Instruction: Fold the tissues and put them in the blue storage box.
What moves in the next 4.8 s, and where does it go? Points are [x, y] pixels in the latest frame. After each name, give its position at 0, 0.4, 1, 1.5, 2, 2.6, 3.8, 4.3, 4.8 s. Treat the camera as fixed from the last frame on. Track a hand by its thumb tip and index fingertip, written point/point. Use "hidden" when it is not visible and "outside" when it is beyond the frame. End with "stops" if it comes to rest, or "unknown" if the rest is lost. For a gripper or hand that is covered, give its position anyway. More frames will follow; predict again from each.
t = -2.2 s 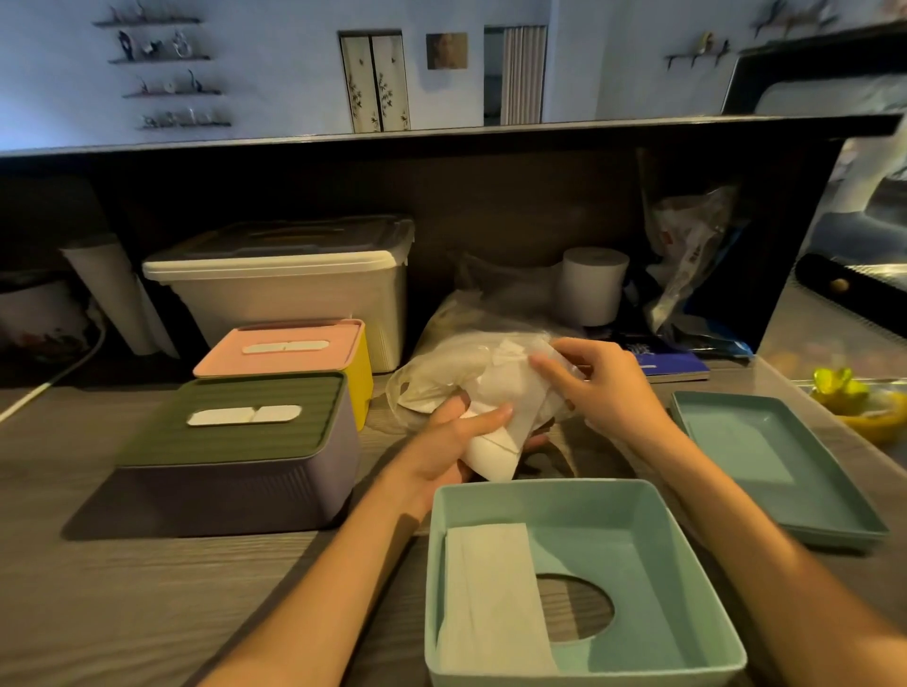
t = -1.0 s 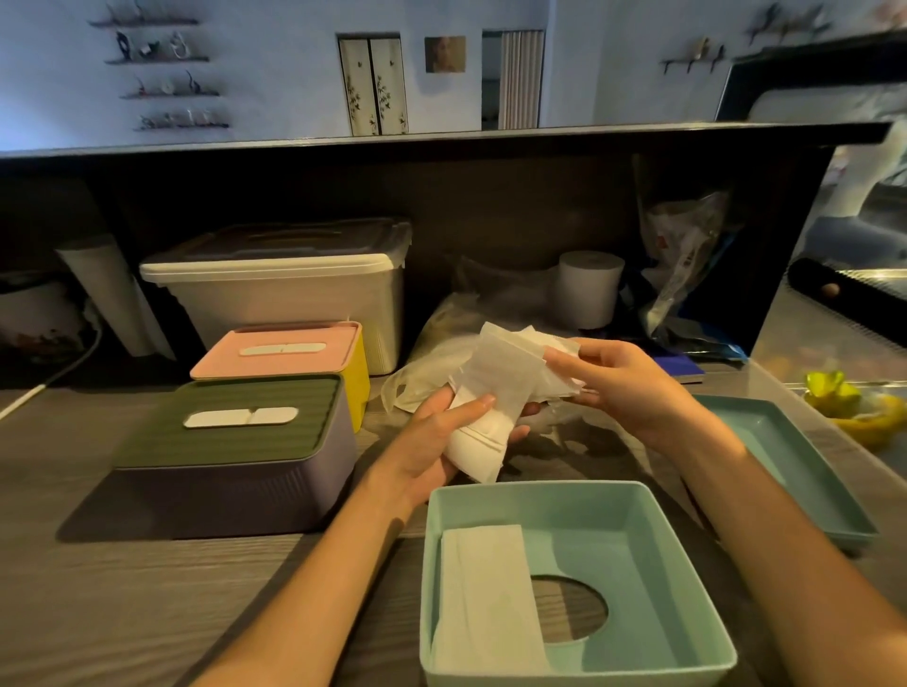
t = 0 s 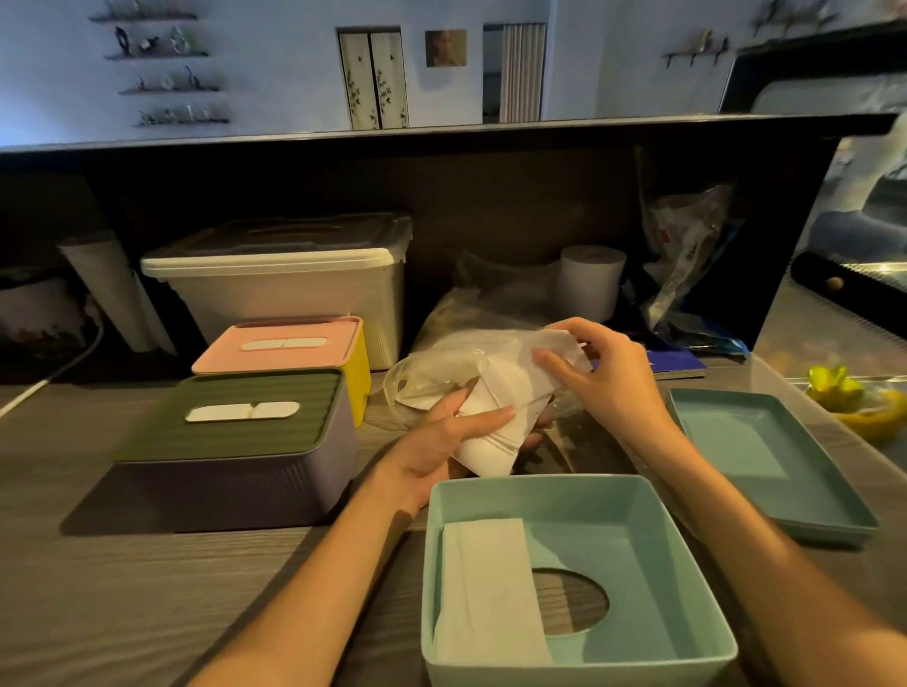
stack of white tissues: [510, 397] [508, 390] [504, 401] [477, 358] [466, 366] [512, 377] [511, 408] stops
left hand: [514, 415]/[521, 392] [472, 353]/[528, 385] [512, 402]/[514, 383] [476, 337]/[489, 331] [470, 349]/[489, 347] [523, 370]/[528, 361] [510, 432]/[503, 411] [496, 371]/[493, 393] [489, 365]/[491, 381]
right hand: [538, 349]/[540, 337] [550, 335]/[539, 309] [530, 353]/[532, 332] [511, 402]/[491, 371] [501, 394]/[494, 383] [539, 343]/[539, 341] [530, 421]/[533, 394] [522, 420]/[522, 355] [517, 426]/[508, 355]

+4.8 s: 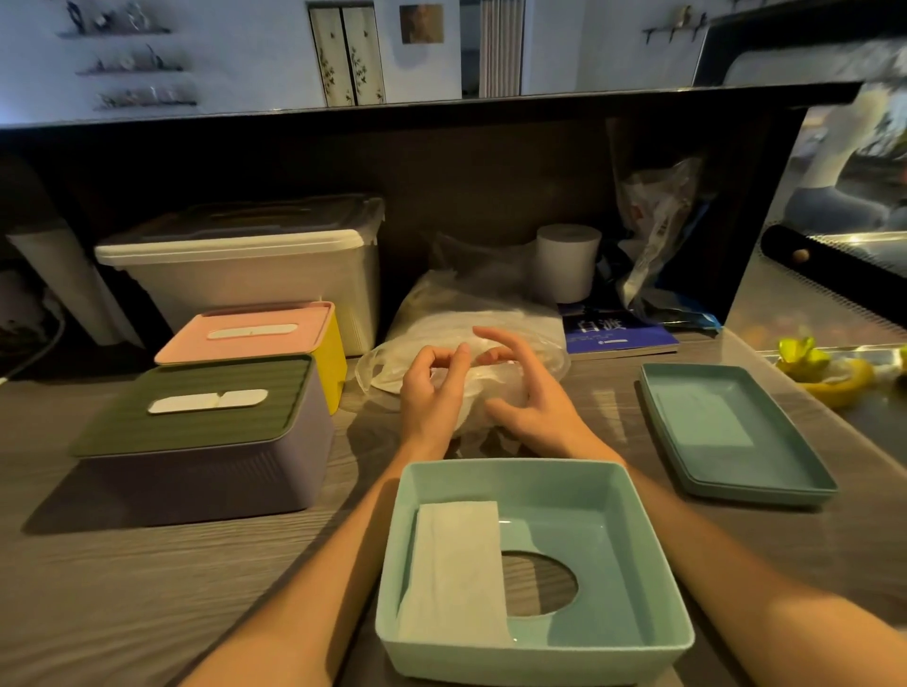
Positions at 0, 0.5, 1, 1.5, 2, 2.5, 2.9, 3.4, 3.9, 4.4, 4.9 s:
stack of white tissues: [486, 388] [485, 393] [490, 376] [545, 459] [601, 554] [576, 570] stops
left hand: [464, 346]/[466, 362] [489, 405]/[471, 382] [470, 384]/[462, 361] [519, 466]/[486, 427] [590, 592]/[544, 537] [559, 519]/[539, 510] [444, 380]/[450, 378] [433, 352]/[440, 331] [432, 357]/[443, 336] [437, 364]/[443, 350] [425, 365]/[437, 351]
right hand: [492, 405]/[482, 335] [503, 394]/[500, 348] [516, 378]/[515, 351] [562, 409]/[552, 385] [583, 494]/[573, 445] [559, 401]/[561, 405] [493, 373]/[486, 328] [489, 367]/[478, 343] [496, 336]/[495, 326] [491, 369]/[483, 347] [499, 339]/[481, 323]

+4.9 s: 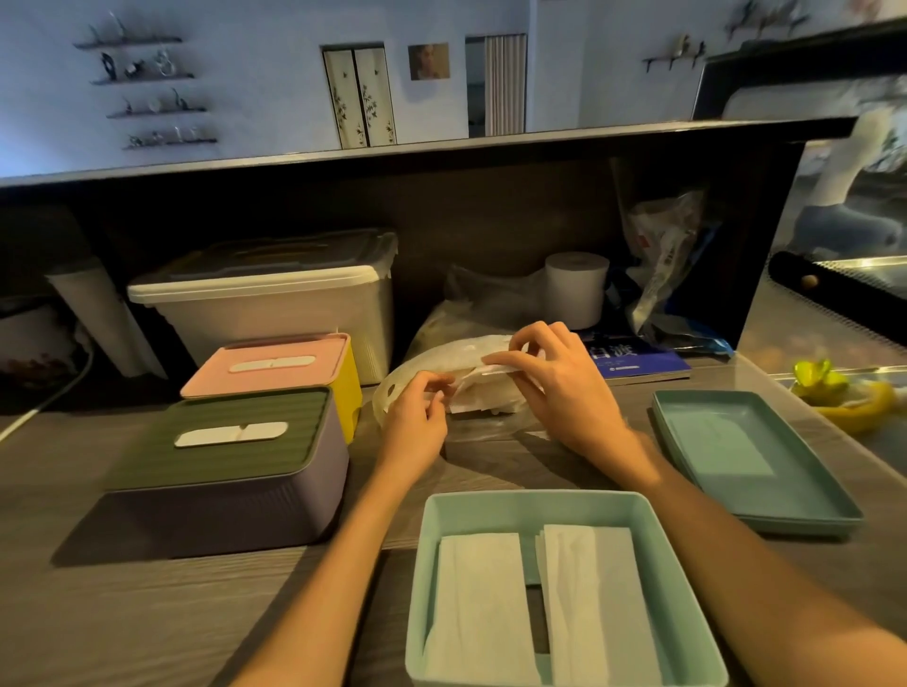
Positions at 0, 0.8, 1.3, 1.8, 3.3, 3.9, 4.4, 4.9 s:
stack of white tissues: [479, 387] [489, 398] [492, 410] [492, 416] [484, 415] [490, 429] [459, 416] [420, 396]
left hand: [438, 395]/[450, 380] [480, 422]/[461, 377] [481, 418]/[464, 382] [475, 387]/[474, 383] [463, 383]/[465, 384] [499, 424]/[488, 405] [477, 422]/[484, 400] [438, 395]/[438, 371]
right hand: [511, 369]/[493, 353] [519, 399]/[525, 359] [514, 423]/[509, 367] [506, 433]/[495, 384] [492, 433]/[487, 380] [515, 406]/[512, 358] [512, 375]/[504, 375] [507, 413]/[482, 380]

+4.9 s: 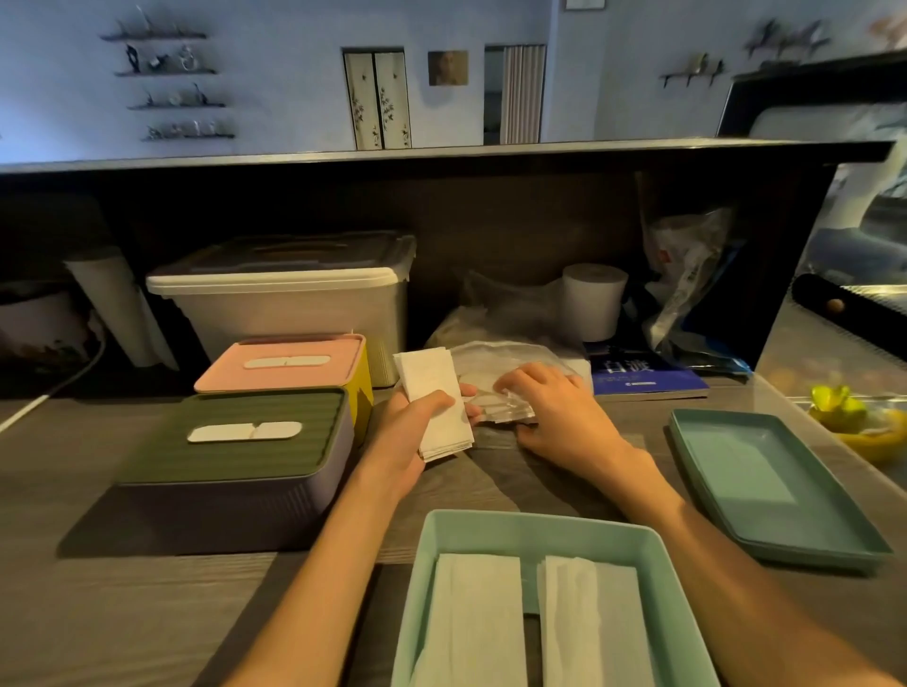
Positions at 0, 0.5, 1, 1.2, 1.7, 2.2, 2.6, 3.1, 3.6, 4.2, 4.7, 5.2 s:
stack of white tissues: [434, 402] [428, 408] [432, 407] [472, 413] [494, 427] [495, 418] [508, 438] [512, 442] [512, 441] [502, 448] [501, 441] [508, 420]
left hand: [453, 402]/[454, 377] [449, 404]/[449, 386] [450, 370]/[451, 373] [465, 378]/[488, 383] [469, 368]/[522, 390] [499, 404]/[499, 391] [515, 428]/[501, 402] [489, 394]/[492, 396] [488, 398]/[493, 400] [511, 461]/[500, 421] [502, 454]/[482, 433] [507, 433]/[506, 402]
right hand: [520, 423]/[497, 388] [509, 391]/[499, 380] [562, 330]/[548, 319] [533, 350]/[515, 340] [524, 384]/[516, 348] [528, 400]/[524, 365] [536, 460]/[527, 379] [520, 454]/[526, 377] [522, 464]/[512, 384] [526, 461]/[516, 401] [529, 441]/[531, 381] [548, 407]/[535, 386]

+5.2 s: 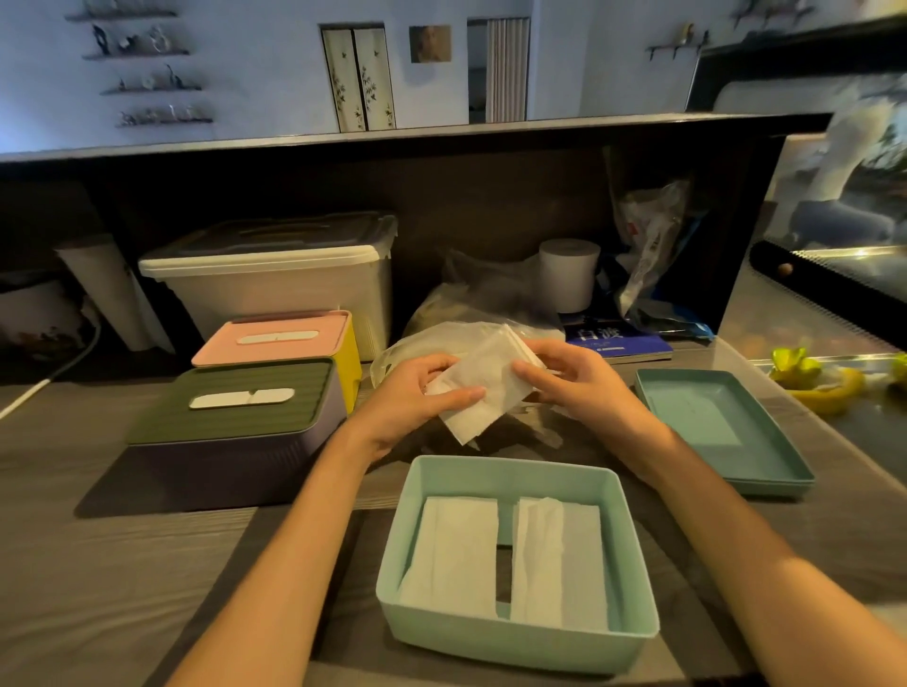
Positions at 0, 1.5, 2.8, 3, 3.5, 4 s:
stack of white tissues: [485, 382] [564, 530] [579, 564] stops
loose bunch of white tissues: hidden hidden [461, 367] [470, 362] [483, 344] [487, 366]
left hand: [482, 392]/[481, 365] [568, 566]/[525, 499] [420, 357]/[420, 363] [416, 354]/[419, 358] [424, 326]/[465, 341] [475, 345]/[499, 346]
right hand: [518, 368]/[508, 350] [567, 494]/[578, 444] [482, 358]/[466, 338] [495, 338]/[477, 318] [512, 317]/[495, 319] [526, 308]/[524, 303]

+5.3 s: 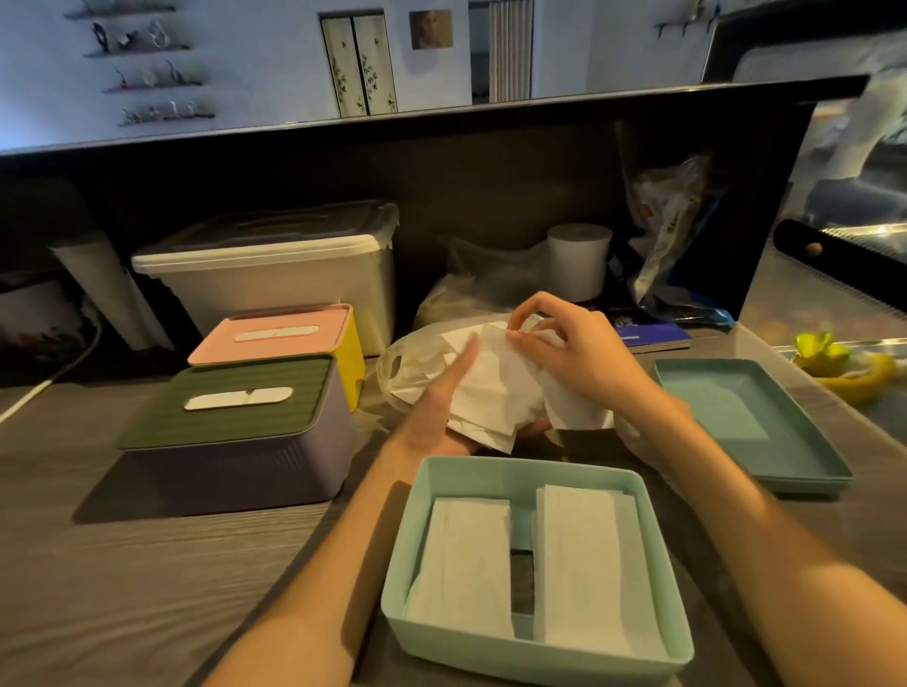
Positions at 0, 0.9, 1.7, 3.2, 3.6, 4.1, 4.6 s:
loose bunch of white tissues: [503, 384] [505, 384] [509, 368] [491, 369] [506, 351] [514, 327] [491, 371]
left hand: [480, 346]/[513, 356] [506, 371]/[513, 371] [507, 386]/[510, 378] [498, 369]/[503, 349] [500, 377]/[510, 364] [487, 369]/[486, 367] [494, 378]/[491, 352]
right hand: [506, 332]/[509, 328] [508, 318]/[509, 304] [518, 309]/[523, 312] [520, 334]/[523, 330] [553, 289]/[550, 283] [544, 284]/[535, 282] [514, 346]/[514, 336]

